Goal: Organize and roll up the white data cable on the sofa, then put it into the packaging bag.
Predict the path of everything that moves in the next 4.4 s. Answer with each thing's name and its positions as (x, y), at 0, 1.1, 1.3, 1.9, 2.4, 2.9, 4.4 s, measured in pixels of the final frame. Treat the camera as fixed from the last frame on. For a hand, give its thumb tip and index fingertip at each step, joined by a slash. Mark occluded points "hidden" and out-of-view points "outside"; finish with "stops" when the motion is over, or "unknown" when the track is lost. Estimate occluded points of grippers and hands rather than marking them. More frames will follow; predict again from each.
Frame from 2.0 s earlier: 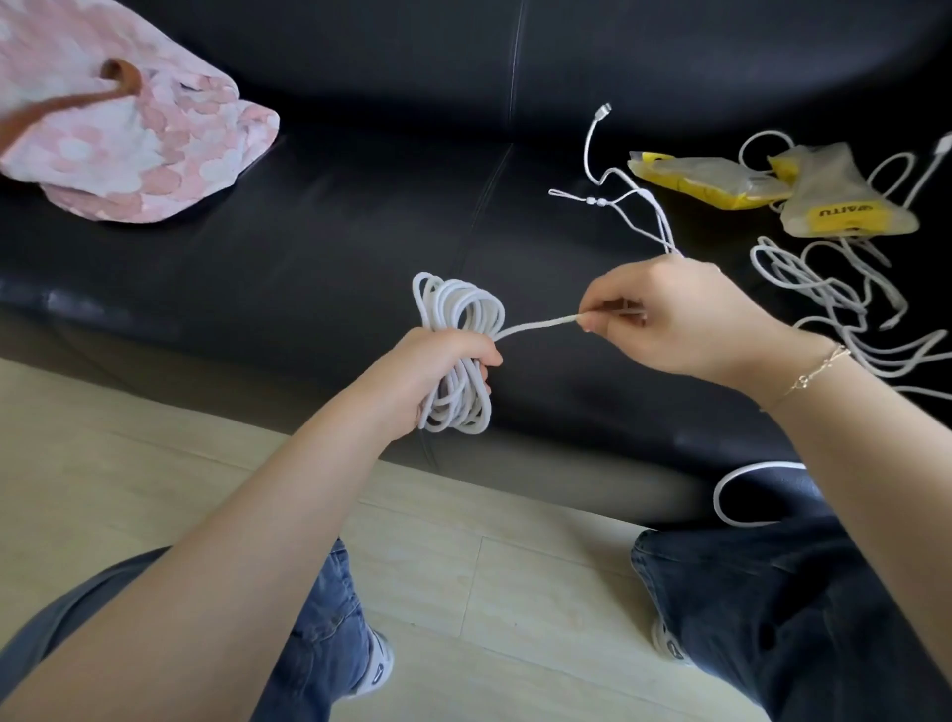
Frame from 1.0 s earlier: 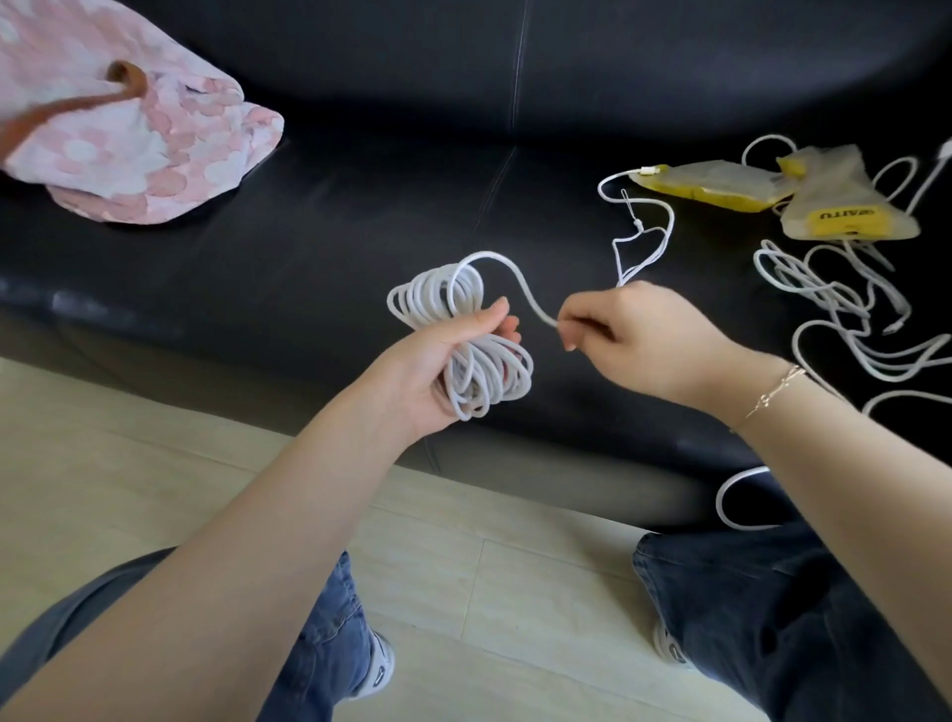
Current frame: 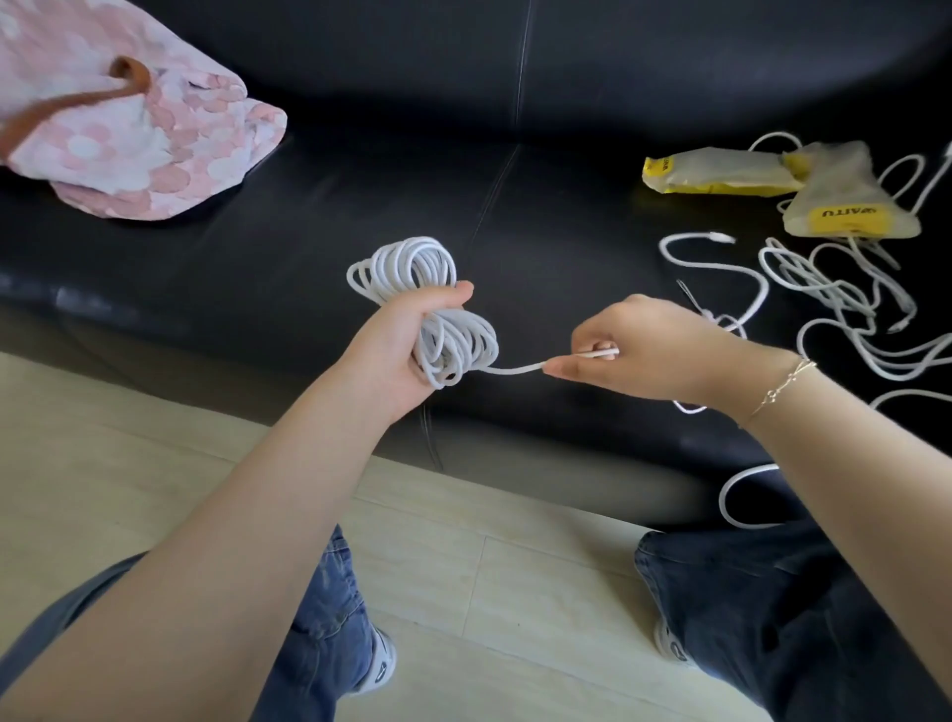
coiled white data cable: (428, 313) (480, 342) (472, 346) (461, 341) (454, 332) (434, 312) (449, 305)
thin white tie strap: (711, 317) hidden hidden hidden (615, 348) (668, 358) (618, 216)
left hand: (477, 290)/(468, 297) (535, 355)/(510, 355) (511, 351)/(496, 357) (511, 325)/(512, 331) (498, 301)/(494, 308) (467, 277)/(463, 288) (499, 291)/(492, 306)
right hand: (544, 361)/(602, 380) (562, 318)/(580, 339) (573, 301)/(585, 323) (576, 302)/(574, 323) (532, 360)/(539, 363) (635, 293)/(616, 288) (567, 350)/(586, 378)

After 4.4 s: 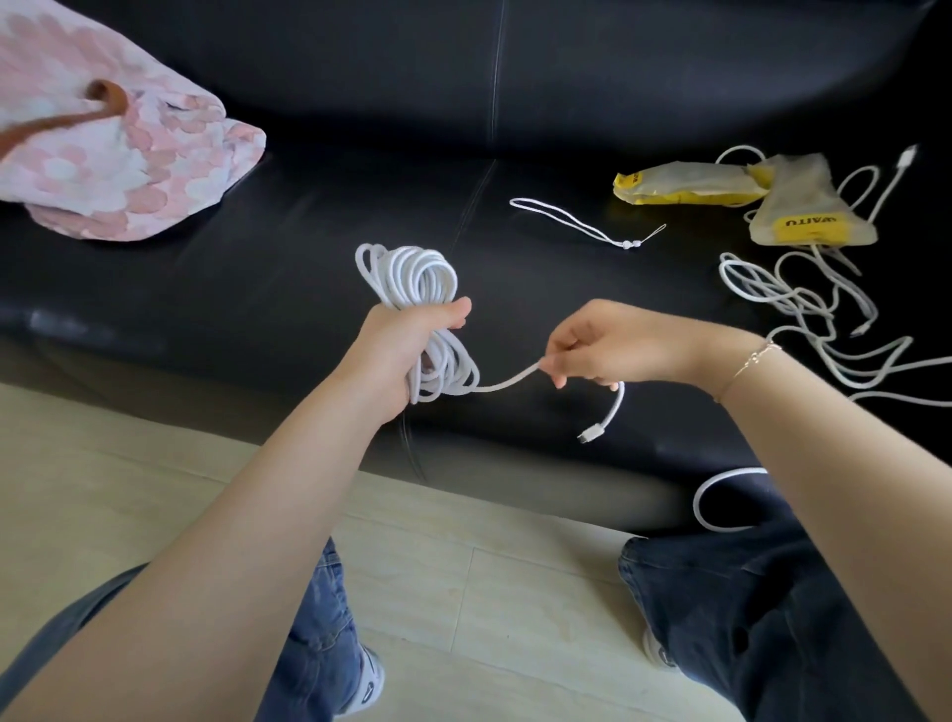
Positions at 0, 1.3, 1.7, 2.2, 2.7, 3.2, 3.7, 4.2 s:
coiled white data cable: (422, 320) (470, 353) (479, 368) (485, 365) (495, 385) (495, 395) (483, 344) (480, 329)
thin white tie strap: (586, 228) (586, 228) (586, 228) (586, 228) (586, 228) (586, 228) (586, 228) (576, 251)
left hand: (471, 305)/(466, 320) (516, 348)/(509, 357) (531, 383)/(515, 371) (501, 399)/(484, 402) (483, 409)/(471, 400) (507, 416)/(493, 419) (524, 346)/(511, 354) (532, 313)/(512, 324)
right hand: (539, 362)/(558, 389) (541, 321)/(544, 320) (526, 346)/(535, 342) (523, 364)/(531, 314) (504, 384)/(507, 350) (509, 372)/(506, 353) (624, 272)/(613, 246) (609, 261)/(612, 265)

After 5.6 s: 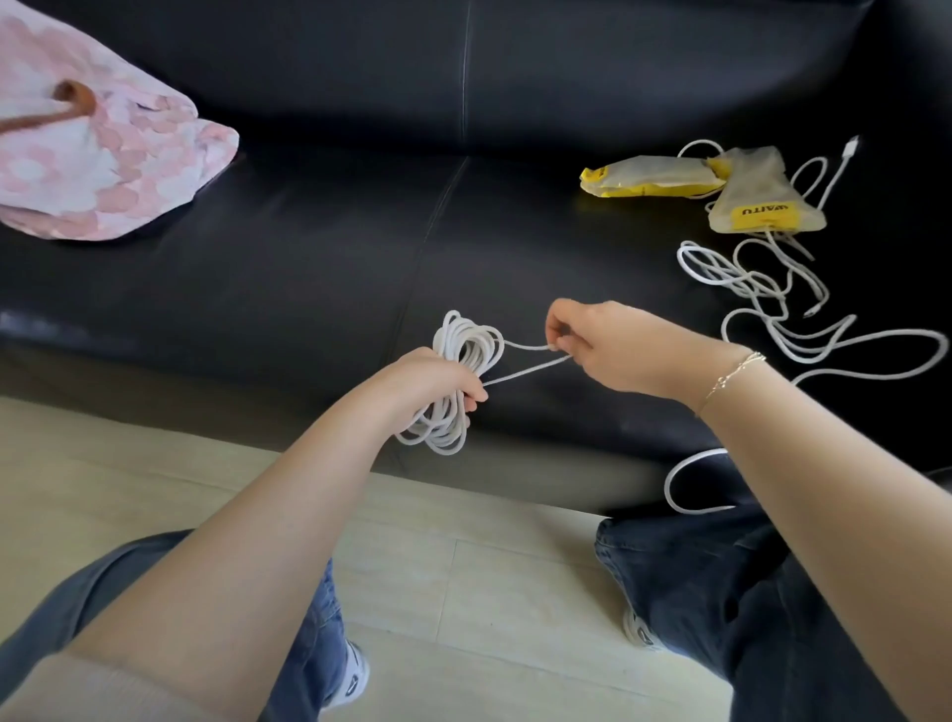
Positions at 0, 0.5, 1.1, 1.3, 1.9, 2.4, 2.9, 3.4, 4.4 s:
coiled white data cable: (454, 378) (481, 383) (454, 370) (444, 369) (447, 313) (463, 308) (486, 331) (479, 299) (483, 306)
thin white tie strap: (530, 366) (527, 329) (520, 348) (519, 344) (551, 284) (553, 268) (539, 304) (531, 275) (565, 312)
left hand: (478, 401)/(472, 403) (472, 408)/(468, 412) (485, 388)/(458, 387) (464, 384)/(428, 379) (478, 327)/(427, 317) (501, 312)/(448, 255) (489, 359)/(461, 305) (469, 339)/(448, 266) (472, 329)/(461, 286)
right hand: (561, 336)/(554, 347) (535, 305)/(523, 311) (536, 321)/(526, 330) (544, 313)/(534, 324) (551, 276)/(541, 286) (549, 254)/(536, 262) (523, 283)/(510, 292) (520, 278)/(510, 288) (599, 319)/(585, 310)

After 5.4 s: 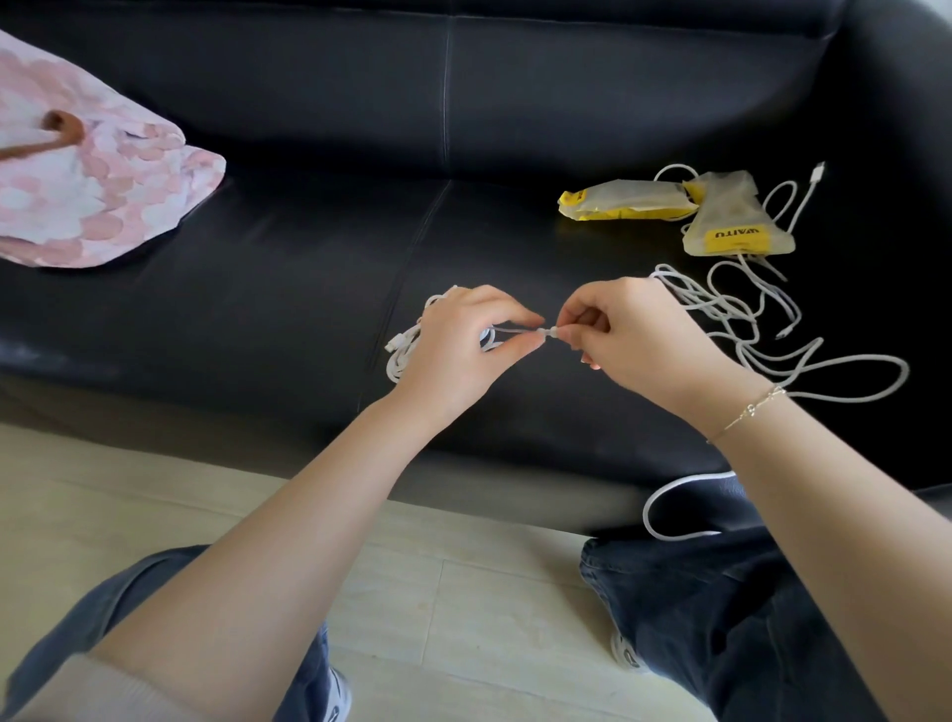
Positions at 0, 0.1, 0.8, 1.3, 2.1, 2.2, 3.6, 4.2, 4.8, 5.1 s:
coiled white data cable: (424, 335) (425, 336) (475, 369) (472, 369) (475, 374) (472, 372) (487, 342) (491, 365) (494, 360) (492, 338)
thin white tie strap: (544, 332) (545, 334) (546, 384) (523, 390) (526, 353) (529, 350) (495, 336) (545, 349) (540, 363) (526, 328)
left hand: (538, 333)/(542, 327) (540, 334)/(541, 340) (493, 358)/(494, 357) (489, 359)/(491, 356) (494, 359)/(487, 360) (487, 360)/(482, 359) (484, 348)/(476, 348) (493, 411)/(473, 333) (498, 376)/(460, 347) (488, 354)/(462, 296)
right hand: (564, 323)/(557, 328) (563, 324)/(559, 330) (595, 380)/(592, 397) (505, 326)/(506, 327) (544, 351)/(535, 371) (547, 353)/(539, 375) (508, 326)/(501, 356) (553, 341)/(541, 356) (528, 345)/(522, 366) (565, 322)/(550, 343)

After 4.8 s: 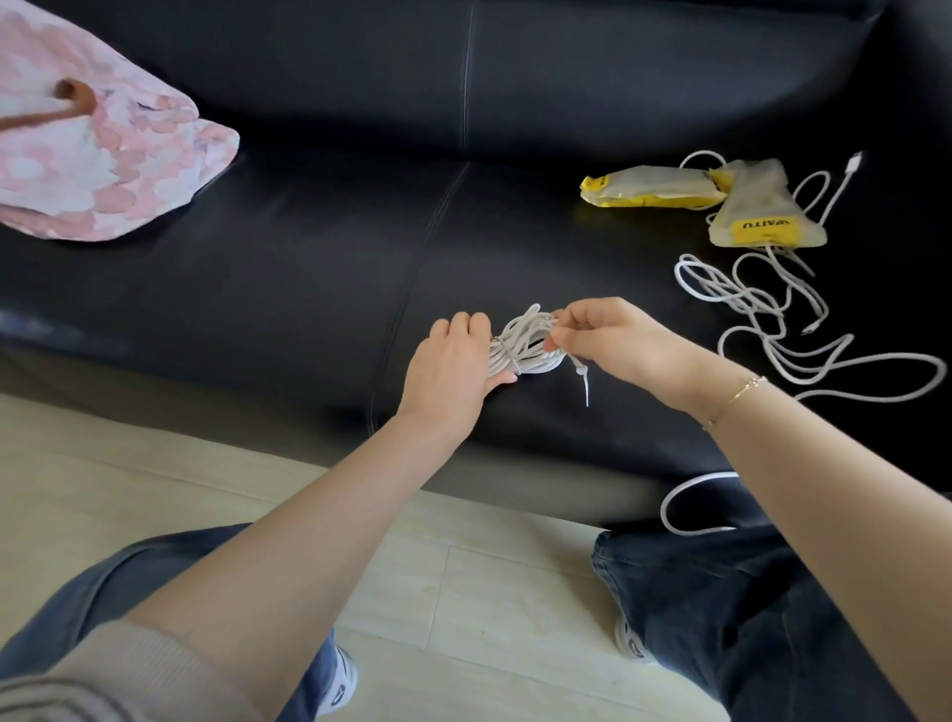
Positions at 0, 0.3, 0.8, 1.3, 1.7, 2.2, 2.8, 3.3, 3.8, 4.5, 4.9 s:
coiled white data cable: (513, 347) (511, 325) (505, 315) (493, 307) (491, 314) (475, 302) (509, 322) (506, 317) (499, 336) (573, 404) (515, 283)
thin white tie strap: (562, 351) (550, 315) (508, 339) (525, 325) (505, 317) (513, 315) (537, 318) (516, 328) (540, 325) (563, 360) (507, 296)
left hand: (517, 364)/(478, 333) (507, 340)/(482, 280) (491, 334)/(471, 321) (505, 319)/(472, 314) (495, 321)/(473, 325) (469, 321)/(450, 307) (512, 359)/(498, 344) (488, 340)/(478, 339) (508, 362)/(463, 318) (539, 419)/(536, 377) (540, 319)/(492, 293)
right hand: (550, 333)/(544, 354) (591, 309)/(574, 331) (526, 341)/(526, 371) (546, 329)/(541, 328) (511, 325)/(515, 327) (520, 320)/(523, 329) (548, 313)/(546, 334) (541, 325)/(533, 346) (548, 316)/(542, 340) (553, 302)/(567, 317) (547, 331)/(537, 343)

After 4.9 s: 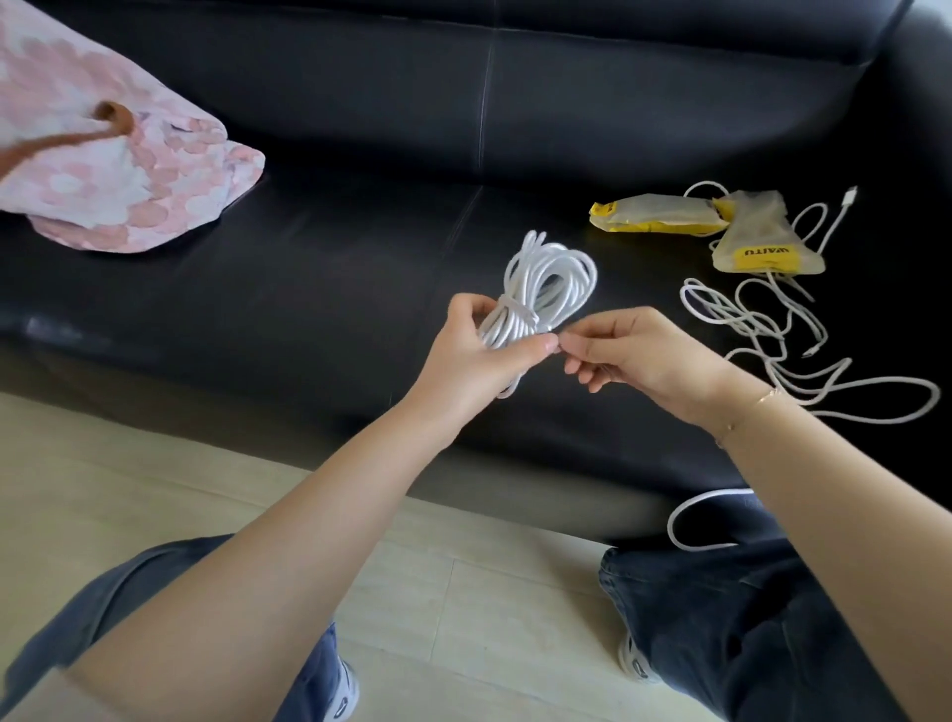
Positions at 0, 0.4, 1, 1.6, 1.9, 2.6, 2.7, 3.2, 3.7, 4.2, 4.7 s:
coiled white data cable: (533, 302) (541, 322) (564, 346) (660, 265) (718, 255) (709, 245) (682, 249) (678, 322) (646, 334) (613, 358) (595, 381)
thin white tie strap: (524, 314) (538, 332) (559, 347) (661, 265) (716, 255) (709, 245) (680, 251) (675, 320) (642, 334) (613, 358) (597, 380)
translucent yellow packaging bag: (657, 214) (657, 214) (657, 214) (657, 214) (669, 207) (571, 258) (553, 275) (558, 289) (535, 302) (482, 325) (461, 330)
left hand: (556, 336)/(510, 310) (523, 378)/(509, 332) (519, 371)/(536, 342) (568, 308)/(572, 231) (633, 250)/(630, 205) (595, 310)/(567, 293) (590, 327)/(549, 317) (500, 329)/(529, 291) (529, 350)/(518, 355) (511, 394)/(503, 402) (504, 379)/(500, 395)
right hand: (561, 347)/(551, 358) (537, 321)/(522, 349) (569, 305)/(559, 341) (689, 229)/(679, 251) (758, 220)/(737, 245) (751, 221)/(722, 238) (717, 225)/(692, 243) (717, 309)/(693, 312) (674, 318)/(654, 325) (644, 344)/(623, 352) (626, 368)/(604, 372)

